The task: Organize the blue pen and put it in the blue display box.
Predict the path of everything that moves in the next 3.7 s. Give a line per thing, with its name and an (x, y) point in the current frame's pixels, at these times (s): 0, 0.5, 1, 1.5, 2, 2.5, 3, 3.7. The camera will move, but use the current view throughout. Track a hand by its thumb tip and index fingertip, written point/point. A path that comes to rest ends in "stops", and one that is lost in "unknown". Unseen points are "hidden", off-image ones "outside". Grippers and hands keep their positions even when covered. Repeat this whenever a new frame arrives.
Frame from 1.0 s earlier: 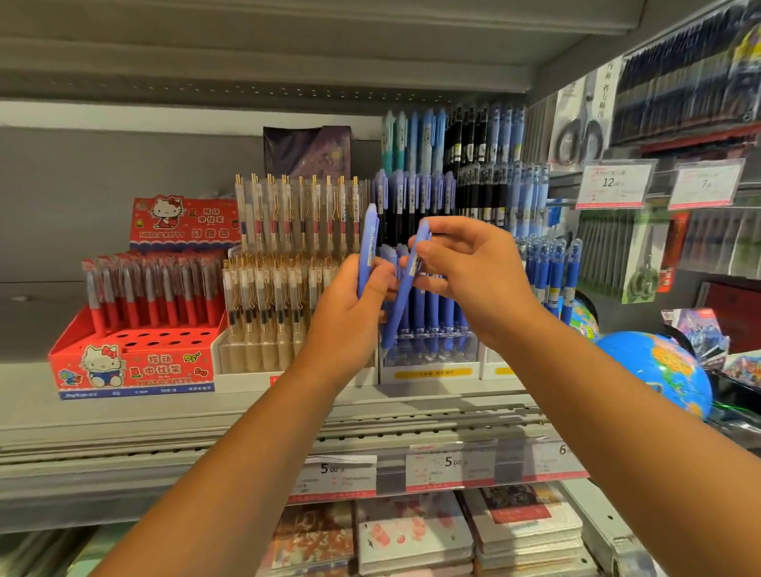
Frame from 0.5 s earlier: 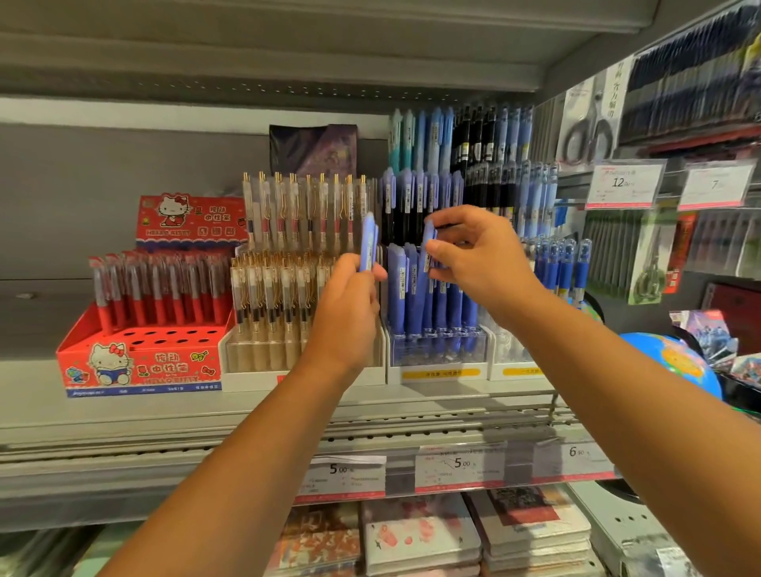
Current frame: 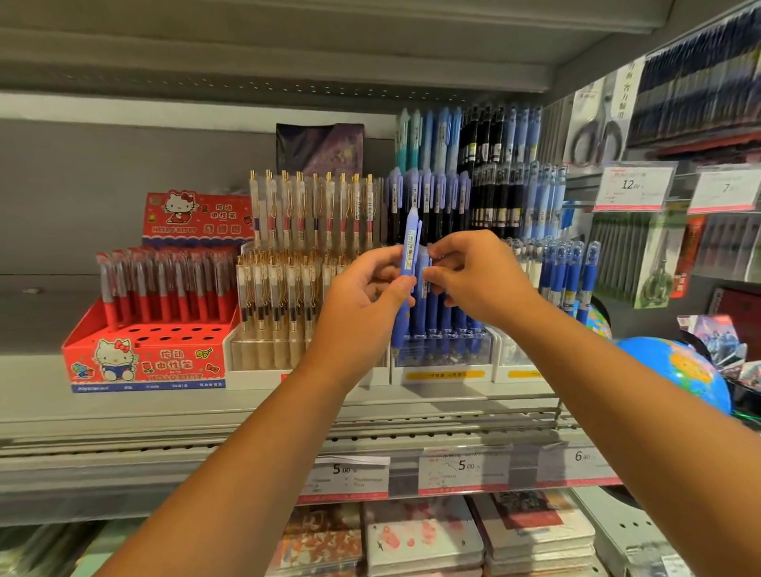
blue retractable pen: (407, 276) (429, 285) (466, 272) (436, 299) hidden hidden hidden hidden
left hand: (406, 275)/(415, 246) (437, 296)/(434, 267) (433, 285)/(433, 219) (430, 294)/(424, 227) (432, 266)/(426, 206) (431, 281)/(440, 229) (280, 270)/(278, 247) (100, 317)/(98, 307)
right hand: (425, 267)/(427, 253) (433, 252)/(445, 237) (479, 229)/(486, 214) (435, 266)/(442, 250) (449, 263)/(466, 223) (451, 290)/(461, 231) (342, 298)/(377, 236) (171, 336)/(167, 305)

